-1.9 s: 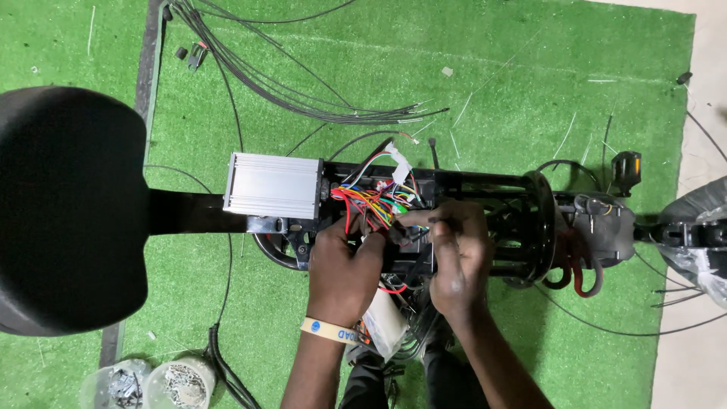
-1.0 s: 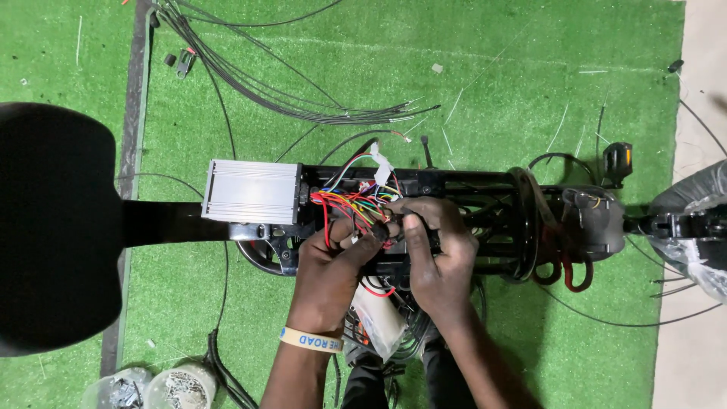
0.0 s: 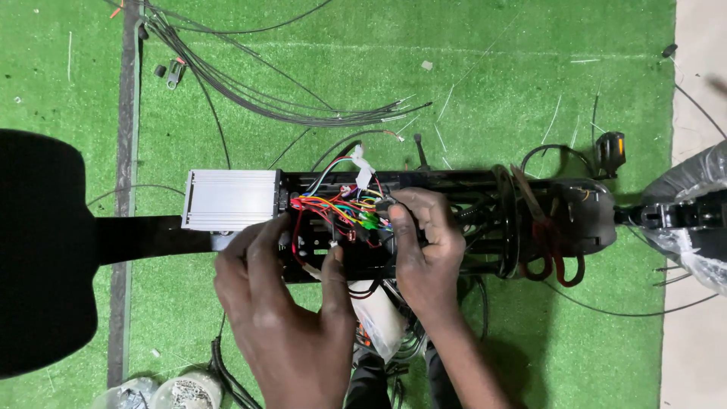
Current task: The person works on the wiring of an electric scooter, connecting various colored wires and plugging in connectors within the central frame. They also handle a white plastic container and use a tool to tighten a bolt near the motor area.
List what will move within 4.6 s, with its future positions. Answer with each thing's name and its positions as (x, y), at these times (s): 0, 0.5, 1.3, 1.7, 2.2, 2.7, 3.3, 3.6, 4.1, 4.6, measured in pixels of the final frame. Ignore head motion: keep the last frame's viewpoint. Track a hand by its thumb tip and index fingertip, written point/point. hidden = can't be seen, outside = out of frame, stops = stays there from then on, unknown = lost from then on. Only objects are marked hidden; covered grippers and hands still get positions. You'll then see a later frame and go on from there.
silver controller box: (232, 200) (232, 200) (232, 200) (232, 200) (232, 200) (217, 197) (238, 199) (254, 219) (268, 222) (262, 216)
bundle of colored wires with connectors: (341, 211) (375, 211) (367, 219) (363, 219) (356, 221) (345, 216) (320, 216) (330, 222) (352, 218) (349, 214)
left hand: (330, 250)/(283, 218) (373, 208)/(381, 195) (363, 208)/(370, 198) (362, 211)/(364, 203) (349, 210)/(358, 194) (277, 248)/(298, 214) (250, 230)/(220, 169) (225, 263)/(231, 186) (262, 267)/(210, 247) (336, 289)/(327, 249)
right hand: (398, 209)/(396, 199) (395, 204)/(395, 192) (389, 209)/(387, 200) (385, 212)/(375, 207) (383, 205)/(378, 190) (416, 226)/(414, 224) (346, 247)/(333, 227) (367, 242)/(365, 244) (407, 216)/(412, 213) (384, 213)/(396, 191)

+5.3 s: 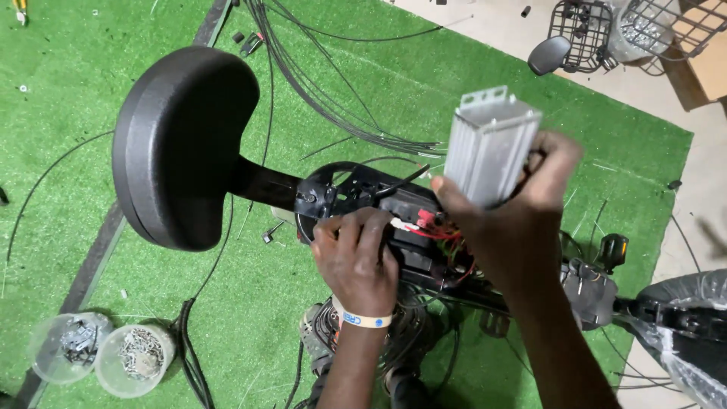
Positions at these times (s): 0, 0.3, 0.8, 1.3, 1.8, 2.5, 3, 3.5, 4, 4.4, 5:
silver controller box: (491, 151) (415, 180) (406, 230) (423, 244) (406, 233) (425, 230) (423, 232) (421, 235) stops
bundle of colored wires with connectors: (443, 236) (445, 279) hidden hidden hidden (452, 264) (443, 272) (442, 270) (449, 265) stops
black cable with white plug: (402, 183) (402, 183) (402, 183) (402, 183) (432, 181) (474, 202) (466, 202) (461, 203) (467, 178) (460, 134) (430, 196)
left hand: (377, 236)/(386, 212) (384, 250)/(380, 236) (364, 242)/(344, 219) (359, 244)/(385, 196) (371, 211)/(382, 199) (424, 212)/(440, 209) (447, 213)/(451, 206) (451, 222)/(449, 202) (426, 184)/(445, 176) (464, 133)/(475, 135) (431, 196)/(436, 196)
right hand: (439, 191)/(522, 144) (399, 220)/(436, 157) (412, 270)/(418, 207) (427, 280)/(444, 216) (383, 276)/(401, 216) (486, 225)/(486, 222) (465, 223)/(467, 203) (467, 226)/(473, 211) (447, 209)/(448, 199) (452, 213)/(456, 199) (440, 215)/(448, 203)

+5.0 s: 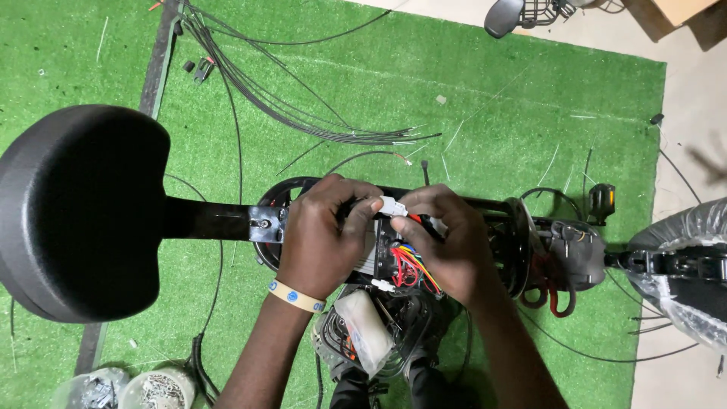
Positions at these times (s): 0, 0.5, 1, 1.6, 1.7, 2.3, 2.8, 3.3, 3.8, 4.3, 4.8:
left hand: (376, 200)/(382, 198) (368, 191)/(374, 195) (374, 190)/(378, 190) (375, 190)/(381, 189) (376, 189)/(382, 189) (382, 188)/(388, 192) (385, 195)/(388, 197) (383, 195)/(386, 203) (392, 202)/(391, 204) (399, 203)/(398, 205) (335, 221)/(357, 207)
right hand: (396, 214)/(402, 201) (398, 218)/(404, 203) (397, 212)/(392, 199) (395, 212)/(395, 200) (399, 211)/(394, 199) (401, 212)/(396, 199) (402, 205)/(419, 212) (398, 210)/(412, 215) (398, 219)/(404, 207) (399, 217)/(407, 216) (470, 231)/(455, 202)

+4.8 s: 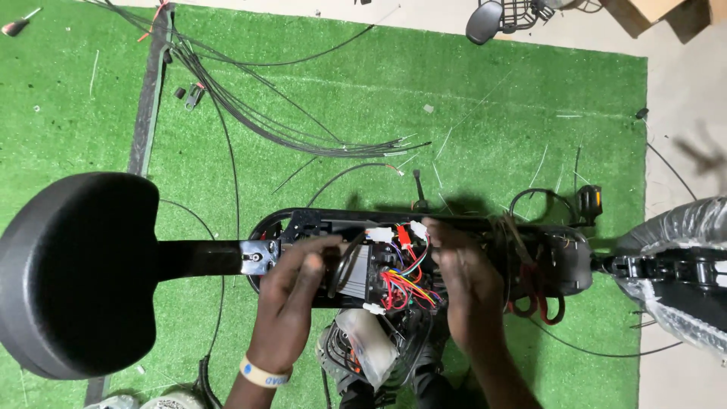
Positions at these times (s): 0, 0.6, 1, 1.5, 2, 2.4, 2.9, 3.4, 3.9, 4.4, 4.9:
silver controller box: (352, 270) (352, 270) (352, 270) (336, 273) (341, 249) (347, 250) (341, 249) stops
bundle of colored wires with connectors: (404, 284) (397, 284) (387, 261) (390, 255) (393, 250) (394, 247) (406, 256) stops
black cable with white plug: (351, 250) (369, 238) (315, 289) hidden hidden hidden (380, 275) stops
thick black cable with red lead: hidden hidden (324, 307) (327, 306) (326, 288) (330, 300) (350, 318) (375, 301) (372, 304) (348, 302) (305, 326)
left hand: (317, 257)/(339, 239) (362, 240)/(352, 223) (331, 309)/(334, 291) (330, 306)/(333, 296) (338, 306)/(337, 292) (338, 308)/(331, 297) (350, 314)/(354, 315) (380, 295)/(391, 287) (375, 304)/(377, 301) (387, 313)/(370, 310) (329, 308)/(317, 329)
right hand: (448, 255)/(434, 226) (395, 234)/(389, 234) (360, 322)/(376, 319) (356, 312)/(336, 251) (350, 286)/(357, 230) (357, 283)/(349, 222) (459, 304)/(456, 259) (421, 315)/(431, 314) (411, 306)/(407, 305) (427, 296)/(433, 291) (424, 296)/(436, 297)

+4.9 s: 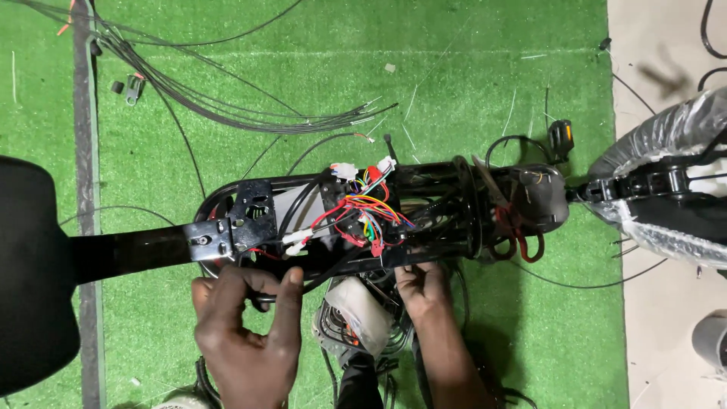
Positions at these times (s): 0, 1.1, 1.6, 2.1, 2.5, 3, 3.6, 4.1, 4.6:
bundle of colored wires with connectors: (369, 210) (369, 210) (369, 210) (369, 210) (369, 210) (369, 210) (369, 210) (368, 194) (366, 190)
thick black cable with red lead: (267, 298) (241, 315) (238, 308) (247, 307) (243, 283) (245, 306) (245, 315) (243, 316) (248, 297)
left hand: (292, 273)/(282, 299) (398, 292)/(383, 273) (391, 275)/(393, 276) (371, 274)/(365, 257) (372, 251)/(367, 231) (373, 255)/(372, 235) (364, 248)/(371, 225) (368, 235)/(366, 228) (374, 233)/(362, 231)
right hand: (409, 256)/(421, 255) (408, 279)/(396, 280) (468, 276)/(473, 274) (455, 261)/(450, 256) (432, 251)/(436, 250) (427, 249)/(433, 248) (414, 239)/(423, 229) (406, 216)/(407, 209) (400, 211)/(401, 204)

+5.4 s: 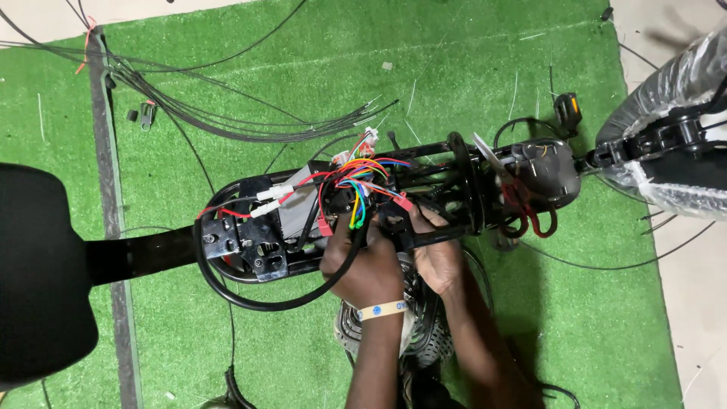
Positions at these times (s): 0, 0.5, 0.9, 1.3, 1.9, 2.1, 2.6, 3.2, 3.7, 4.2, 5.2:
bundle of colored wires with connectors: (359, 181) (358, 180) (359, 184) (354, 181) (344, 204) (358, 210) (358, 210) (358, 210) (358, 210) (358, 210) hidden
thick black cable with red lead: (256, 306) (256, 305) (254, 314) (249, 306) (268, 325) (268, 325) (268, 325) (268, 325) (268, 325) (268, 325) hidden
left hand: (370, 220)/(366, 217) (365, 226)/(356, 216) (363, 232)/(357, 221) (358, 235)/(319, 218) (294, 284)/(270, 305) (383, 292)/(369, 296) (447, 230)/(436, 199) (429, 249)/(421, 223) (437, 267)/(430, 236) (418, 311)/(416, 290) (470, 300)/(458, 285)
right hand: (406, 203)/(398, 202) (409, 217)/(396, 205) (426, 210)/(408, 200) (413, 214)/(408, 211) (440, 245)/(440, 239) (424, 246)/(429, 245) (461, 227)/(462, 220) (486, 263)/(514, 245) (452, 249)/(464, 221) (471, 266)/(497, 255) (468, 236)/(450, 250)

